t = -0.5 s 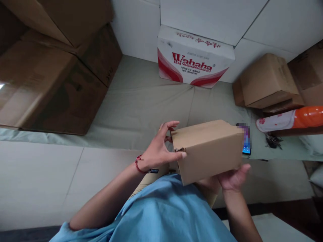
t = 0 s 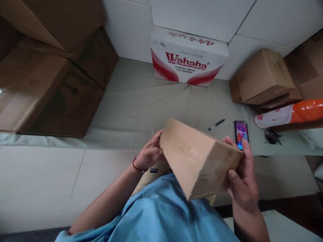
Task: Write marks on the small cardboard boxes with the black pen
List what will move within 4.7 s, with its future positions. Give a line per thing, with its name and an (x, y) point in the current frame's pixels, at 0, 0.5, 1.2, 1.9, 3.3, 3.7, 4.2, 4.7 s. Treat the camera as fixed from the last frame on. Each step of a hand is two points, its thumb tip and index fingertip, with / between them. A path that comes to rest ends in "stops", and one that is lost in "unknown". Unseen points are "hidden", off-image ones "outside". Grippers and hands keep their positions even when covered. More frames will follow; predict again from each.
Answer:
small cardboard box: (198, 159) (192, 152) (209, 154) (205, 147) (197, 149) (185, 144) (185, 140) (184, 140)
right hand: (229, 168)/(242, 141) (223, 156)/(227, 138) (239, 151)/(227, 148) (233, 163)/(245, 141) (216, 204)/(219, 189) (214, 174)/(209, 157) (220, 139)/(218, 138) (218, 124)/(219, 124)

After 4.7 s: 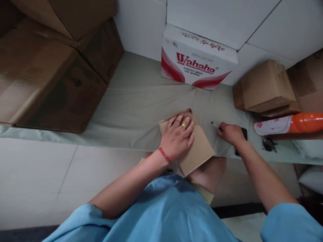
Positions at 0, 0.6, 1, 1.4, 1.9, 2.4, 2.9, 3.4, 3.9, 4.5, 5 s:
black pen: (218, 126) (208, 106) (204, 110) (201, 110) (201, 110) (201, 106) (203, 102) (202, 102) (205, 102) (234, 107) (222, 131)
left hand: (193, 133)/(194, 121) (193, 133)/(194, 120) (193, 134)/(189, 117) (193, 134)/(189, 117) (193, 134)/(189, 117) stops
right hand: (221, 129)/(221, 129) (195, 103)/(197, 105) (197, 107)/(196, 111) (196, 107)/(195, 111) (197, 106)/(196, 111) (197, 102)/(197, 102) (198, 106)/(195, 108) (197, 106)/(194, 109) (201, 105)/(198, 108) (222, 106)/(219, 105) (225, 133)/(232, 125)

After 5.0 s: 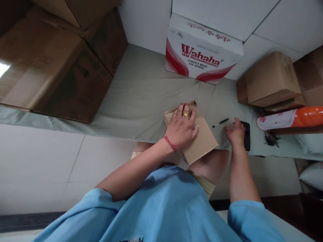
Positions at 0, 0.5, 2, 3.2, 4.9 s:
black smartphone: (246, 136) (243, 133) (214, 125) (205, 122) (244, 138)
left hand: (196, 126)/(194, 112) (195, 125)/(193, 112) (185, 120)/(192, 116) (185, 120)/(190, 118) (180, 137)/(169, 126)
right hand: (227, 127)/(235, 119) (235, 137)/(247, 140) (201, 133)/(214, 123) (193, 130)/(213, 120) unknown

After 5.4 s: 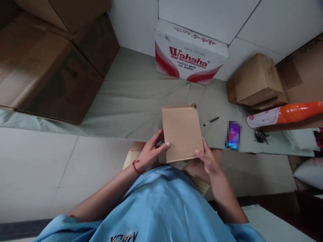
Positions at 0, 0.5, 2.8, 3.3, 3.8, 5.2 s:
small cardboard box: (182, 133) (229, 97) (231, 85) stops
small cardboard box: (66, 13) (66, 13) (66, 13) (107, 58) (148, 102) (204, 147)
left hand: (170, 143)/(170, 129) (165, 133)/(169, 130) unknown
right hand: (195, 151)/(196, 135) (232, 114)/(249, 108) (184, 128)/(178, 125) (184, 128)/(179, 125) (194, 124)/(190, 123) (237, 151)/(223, 144)

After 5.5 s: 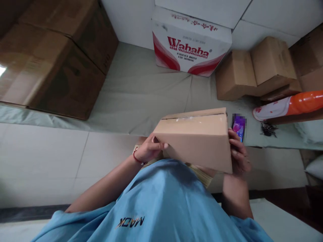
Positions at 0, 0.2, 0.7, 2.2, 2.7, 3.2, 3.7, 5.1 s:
small cardboard box: (196, 139) (190, 143) (191, 129) (188, 118) (186, 129) (185, 135) (184, 105) (183, 105)
black pen: (215, 113) (215, 113) (215, 113) (215, 113) (215, 113) (215, 113) (215, 113) (245, 83)
left hand: (168, 145)/(172, 126) (161, 137)/(166, 131) (165, 128)/(168, 126) unknown
right hand: (229, 151)/(229, 145) (218, 161)/(218, 156) (225, 141)/(223, 132) (210, 150)/(218, 118) unknown

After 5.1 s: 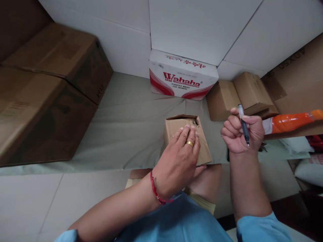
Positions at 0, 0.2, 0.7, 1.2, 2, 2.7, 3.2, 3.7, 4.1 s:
small cardboard box: (186, 138) (185, 140) (183, 139) (182, 140) (180, 140) (188, 139) (184, 122) (174, 124) (178, 125)
black pen: (244, 125) (245, 125) (222, 117) (217, 116) (226, 126) (217, 139) stops
left hand: (206, 166)/(198, 134) (204, 169)/(198, 138) (206, 167)/(199, 137) (206, 166)/(199, 135) (208, 178)/(200, 143) (177, 174)/(169, 122) (184, 145)/(174, 113) (176, 133)/(156, 105) (180, 136)/(162, 108)
right hand: (241, 114)/(235, 114) (246, 109)/(243, 123) (205, 120)/(205, 122) (202, 117)/(200, 122) (219, 121)/(216, 117) (216, 144)/(205, 134) (197, 132)/(196, 111) (222, 143)/(232, 137) (225, 152)/(238, 153)

